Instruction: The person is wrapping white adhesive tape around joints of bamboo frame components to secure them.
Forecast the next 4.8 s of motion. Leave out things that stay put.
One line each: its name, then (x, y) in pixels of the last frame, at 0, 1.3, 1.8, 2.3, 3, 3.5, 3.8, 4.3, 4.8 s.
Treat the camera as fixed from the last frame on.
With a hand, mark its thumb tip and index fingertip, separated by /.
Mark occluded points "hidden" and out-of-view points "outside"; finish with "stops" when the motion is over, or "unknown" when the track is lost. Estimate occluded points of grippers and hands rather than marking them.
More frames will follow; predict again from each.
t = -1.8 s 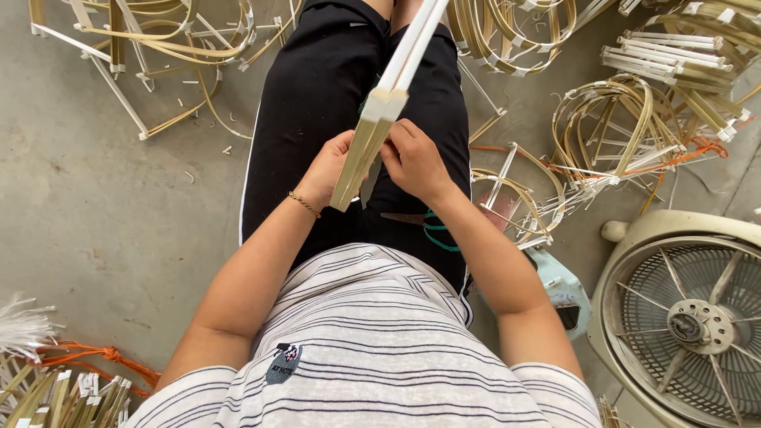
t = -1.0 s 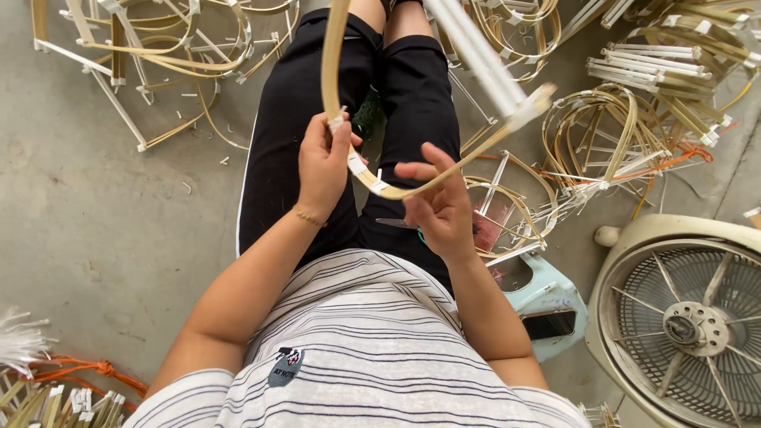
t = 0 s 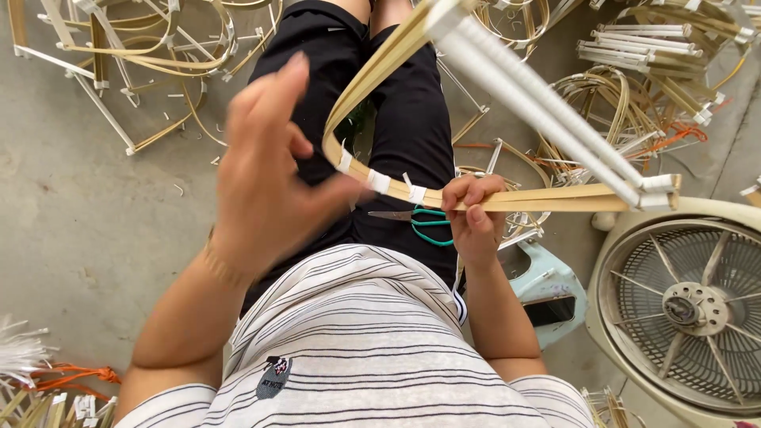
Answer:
U-shaped bamboo frame with white crossbar: (470, 125) (456, 183) (421, 104) (385, 54) (390, 147) (243, 20) outside outside hidden
green-handled scissors: (419, 220) (420, 233) (389, 181) (415, 210) (418, 217) (418, 217) (408, 199) (399, 187) (471, 178)
left hand: (365, 200)/(320, 134) (371, 98)/(376, 64) (359, 81)/(384, 77) (332, 72)/(349, 75) (324, 192)/(320, 167) (251, 104)/(230, 73) (324, 140)/(303, 93) (298, 127)/(273, 81) (294, 108)/(267, 57)
right hand: (477, 205)/(475, 196) (411, 258)/(401, 213) (376, 201)/(389, 163) (414, 220)/(414, 184) (445, 161)/(436, 134) (427, 183)/(424, 156) (413, 195)/(415, 173) (405, 199)/(409, 177) (457, 186)/(463, 182)

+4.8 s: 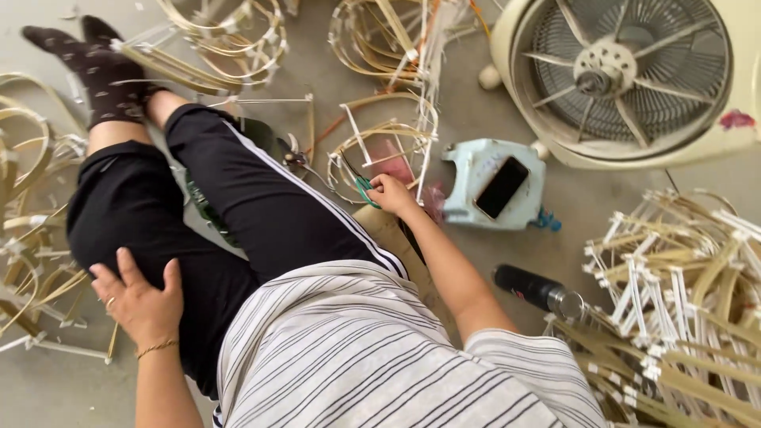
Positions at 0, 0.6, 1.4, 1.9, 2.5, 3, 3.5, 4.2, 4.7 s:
green-handled scissors: (361, 185) (349, 190) (246, 324) stops
U-shaped bamboo frame with white crossbar: (386, 145) (386, 145) (386, 145) (356, 178) (203, 258) (209, 234) (212, 266) (191, 277) (203, 225)
left hand: (175, 265)/(119, 252) (184, 277)/(132, 260) (104, 296)/(114, 286) (99, 285)/(111, 274) (215, 249)/(232, 241) (200, 245)/(189, 228) (157, 248)/(144, 235) (208, 247)/(215, 232) (223, 246)/(239, 251)
right hand: (364, 194)/(368, 186) (351, 201)/(358, 188) (318, 220)/(311, 208) (382, 162)/(378, 155) (328, 269)/(296, 246) (326, 202)/(305, 186) (342, 218)/(318, 201) (339, 269)/(317, 232) (330, 231)/(298, 219)

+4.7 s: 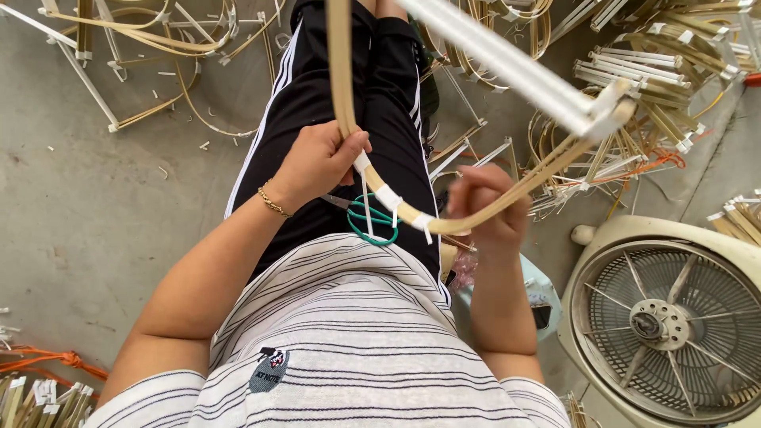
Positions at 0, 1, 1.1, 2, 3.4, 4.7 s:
U-shaped bamboo frame with white crossbar: (458, 125) (484, 191) (479, 186) (469, 169) (489, 196) (432, 84)
left hand: (366, 137)/(365, 152) (389, 158)/(380, 169) (385, 157)/(376, 170) (361, 105)/(360, 120) (379, 110)/(387, 113) (314, 88)/(320, 93)
right hand: (478, 214)/(459, 180) (367, 225)/(342, 212) (368, 225)/(356, 217) (392, 189)/(411, 176) (385, 189)/(399, 194) (403, 174)/(401, 134)

